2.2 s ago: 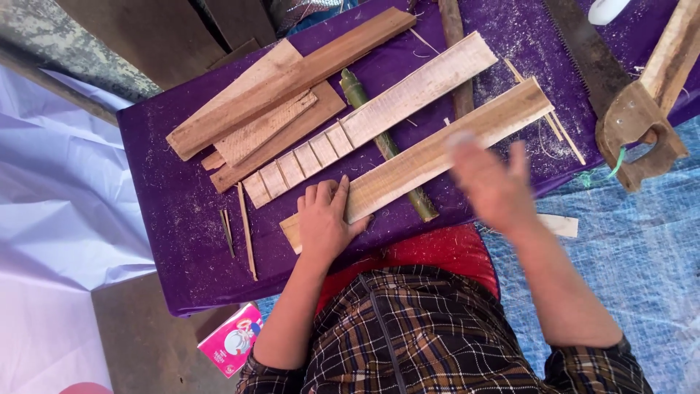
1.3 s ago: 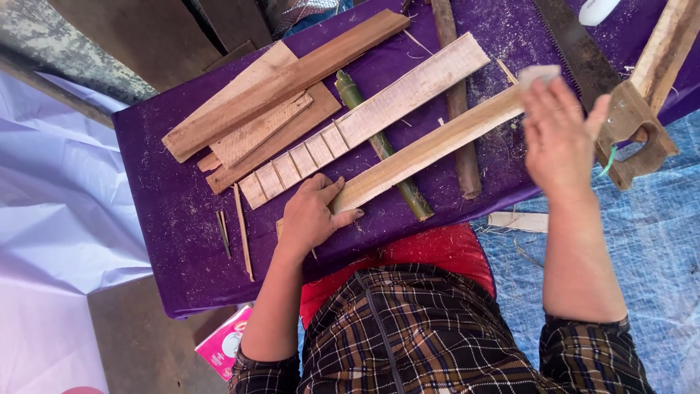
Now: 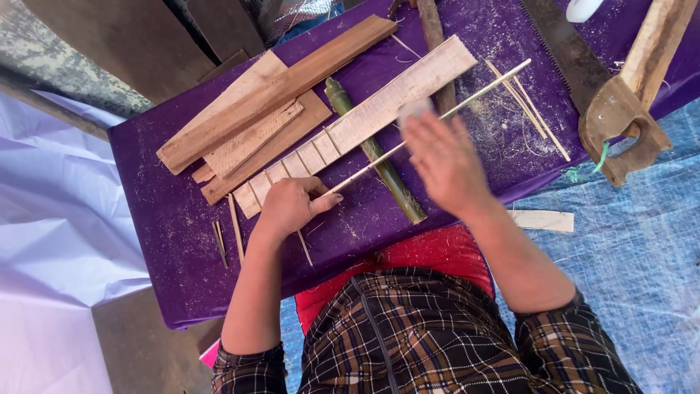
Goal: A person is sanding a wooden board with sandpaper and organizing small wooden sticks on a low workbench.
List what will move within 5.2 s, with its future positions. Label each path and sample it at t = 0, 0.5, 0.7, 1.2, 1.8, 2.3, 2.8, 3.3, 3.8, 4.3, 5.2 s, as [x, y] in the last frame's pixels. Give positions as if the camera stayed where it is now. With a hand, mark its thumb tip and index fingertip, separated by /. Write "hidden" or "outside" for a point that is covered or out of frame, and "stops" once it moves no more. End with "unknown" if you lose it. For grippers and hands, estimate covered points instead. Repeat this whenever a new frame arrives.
piece of sandpaper: [416, 113] [373, 140] [384, 133] [515, 102] [384, 173] [430, 115] [457, 115] [408, 162] [398, 152] [481, 85] [445, 119]
tan grooved wooden board: [407, 142] [408, 142] [409, 142] [403, 166] [404, 166] [402, 169] [403, 166] [402, 165] [404, 165] [404, 166] [407, 172]
left hand: [337, 199]/[326, 197] [338, 202]/[327, 198] [338, 201]/[327, 197] [357, 219]/[331, 185] [363, 226]/[332, 185] [364, 221]/[333, 185] [364, 221]/[332, 184] [361, 217]/[331, 184] [345, 216]/[337, 198] [351, 213]/[335, 200] [346, 217]/[342, 206]
right hand: [409, 155]/[401, 128] [378, 181]/[365, 157] [392, 170]/[378, 149] [507, 133]/[506, 116] [395, 207]/[374, 189] [424, 142]/[413, 115] [456, 153]/[445, 131] [403, 202]/[394, 179] [405, 188]/[384, 173] [471, 128]/[466, 88] [430, 161]/[428, 130]

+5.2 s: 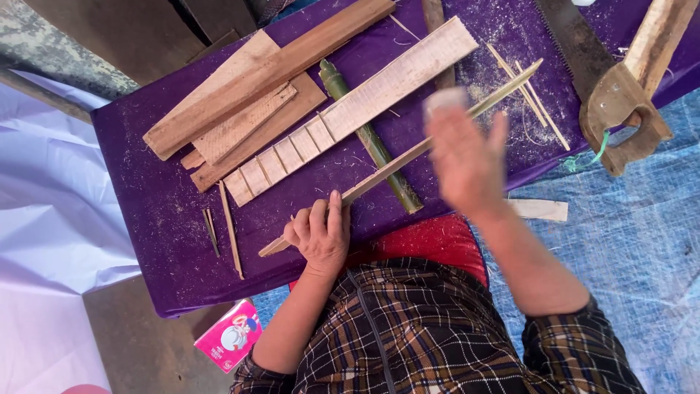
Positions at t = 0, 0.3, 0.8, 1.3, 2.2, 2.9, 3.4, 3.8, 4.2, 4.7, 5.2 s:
piece of sandpaper: [445, 103] [406, 132] [538, 66] [413, 165] [392, 152] [456, 129] [408, 198] [377, 213] [425, 167] [490, 110] [379, 150]
tan grooved wooden board: [405, 159] [403, 158] [412, 167] [411, 166] [413, 166] [417, 157] stops
left hand: [342, 205]/[337, 194] [340, 205]/[336, 194] [341, 220]/[345, 213] [355, 221]/[350, 213] [366, 218]/[343, 192] [372, 206]/[349, 179] [368, 206]/[346, 176] [366, 202]/[344, 172] stops
right hand: [429, 148]/[427, 115] [414, 175]/[394, 156] [515, 108]/[515, 87] [410, 204]/[398, 184] [408, 184]/[389, 168] [440, 172]/[455, 128] [424, 227]/[409, 210] [397, 239]/[380, 224] [432, 206]/[421, 183] [478, 140]/[474, 115] [389, 182]/[370, 168]

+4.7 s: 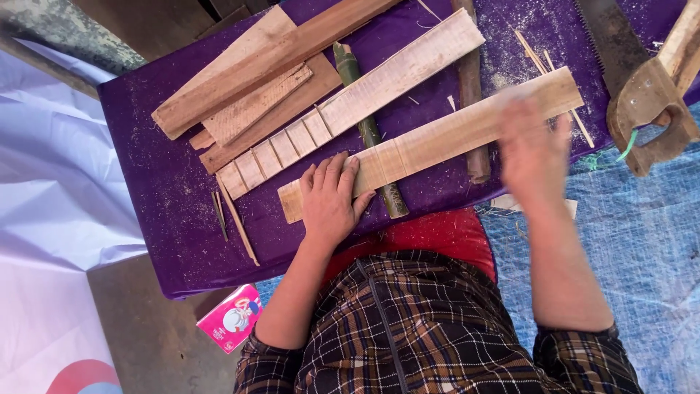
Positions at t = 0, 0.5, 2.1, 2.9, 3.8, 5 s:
piece of sandpaper: [514, 101] [394, 137] hidden [578, 91] [482, 27] [496, 100]
tan grooved wooden board: [431, 144] [433, 141] [424, 143] [420, 142] [383, 92] [357, 71]
pale wooden board with frets: [352, 104] [352, 104] [352, 104] [264, 139] [202, 143] [381, 152]
left hand: [375, 191]/[356, 160] [373, 190]/[354, 160] [356, 180]/[328, 151] [295, 173]/[269, 122] [233, 238]/[178, 199] [360, 204]/[337, 163]
right hand: [499, 131]/[496, 106] [402, 171]/[384, 155] unknown

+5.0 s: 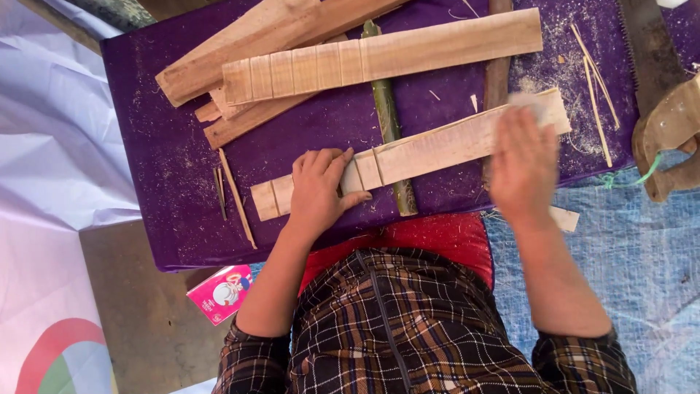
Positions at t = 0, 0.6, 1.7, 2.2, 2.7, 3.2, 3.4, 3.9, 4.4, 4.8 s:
piece of sandpaper: [526, 105] [503, 105] [578, 112] [530, 121] [434, 153] [428, 167] [545, 114] [520, 107] [442, 137] [481, 113]
right hand: [488, 146]/[494, 116] [479, 137]/[483, 112] [534, 149]/[540, 126] [494, 164]/[502, 126] [433, 193]/[425, 171] [435, 202]/[423, 179] [506, 160]/[503, 134] [496, 144]/[494, 120] [433, 176]/[422, 154] [462, 151]/[463, 126]

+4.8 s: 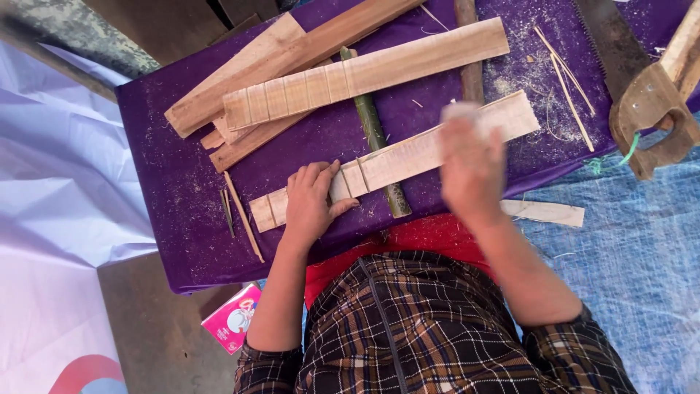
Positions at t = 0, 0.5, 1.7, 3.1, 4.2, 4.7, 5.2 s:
piece of sandpaper: [460, 114] [576, 107] [394, 166] [418, 165] [403, 138] [517, 107] [523, 113]
left hand: [357, 203]/[337, 163] [357, 199]/[335, 157] [359, 210]/[352, 165] [352, 210]/[346, 166] stops
right hand: [448, 151]/[445, 127] [549, 143]/[550, 121] [399, 201]/[387, 178] [432, 200]/[418, 177] [412, 171]/[403, 154] [494, 144]/[496, 123] [508, 149]/[510, 124]

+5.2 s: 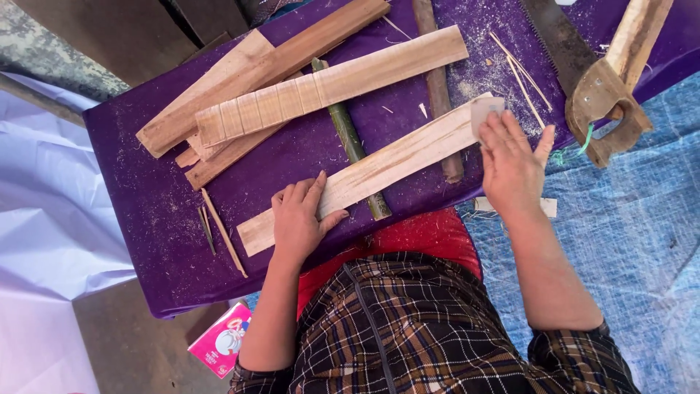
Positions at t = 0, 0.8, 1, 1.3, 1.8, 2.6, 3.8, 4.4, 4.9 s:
piece of sandpaper: [487, 113] [521, 83] [514, 86] [515, 85] [510, 89] [388, 137] [421, 134] stops
pale wooden board with frets: [371, 174] [375, 172] [373, 170] [364, 163] [355, 152] [365, 156] [350, 162] stops
left hand: [345, 214]/[324, 173] [343, 213]/[322, 174] [337, 209]/[323, 175] [323, 189]/[325, 175] [312, 160]/[311, 154] [342, 196]/[323, 154] [204, 228]/[198, 232] [277, 242]/[276, 240] [291, 231]/[284, 236]
right hand: [477, 147]/[476, 124] [520, 117]/[520, 94] [513, 124]/[514, 98] [513, 129]/[516, 100] [507, 135]/[510, 105] [400, 171]/[384, 150] [429, 159]/[426, 141] [431, 161]/[426, 143] [424, 163]/[422, 143]

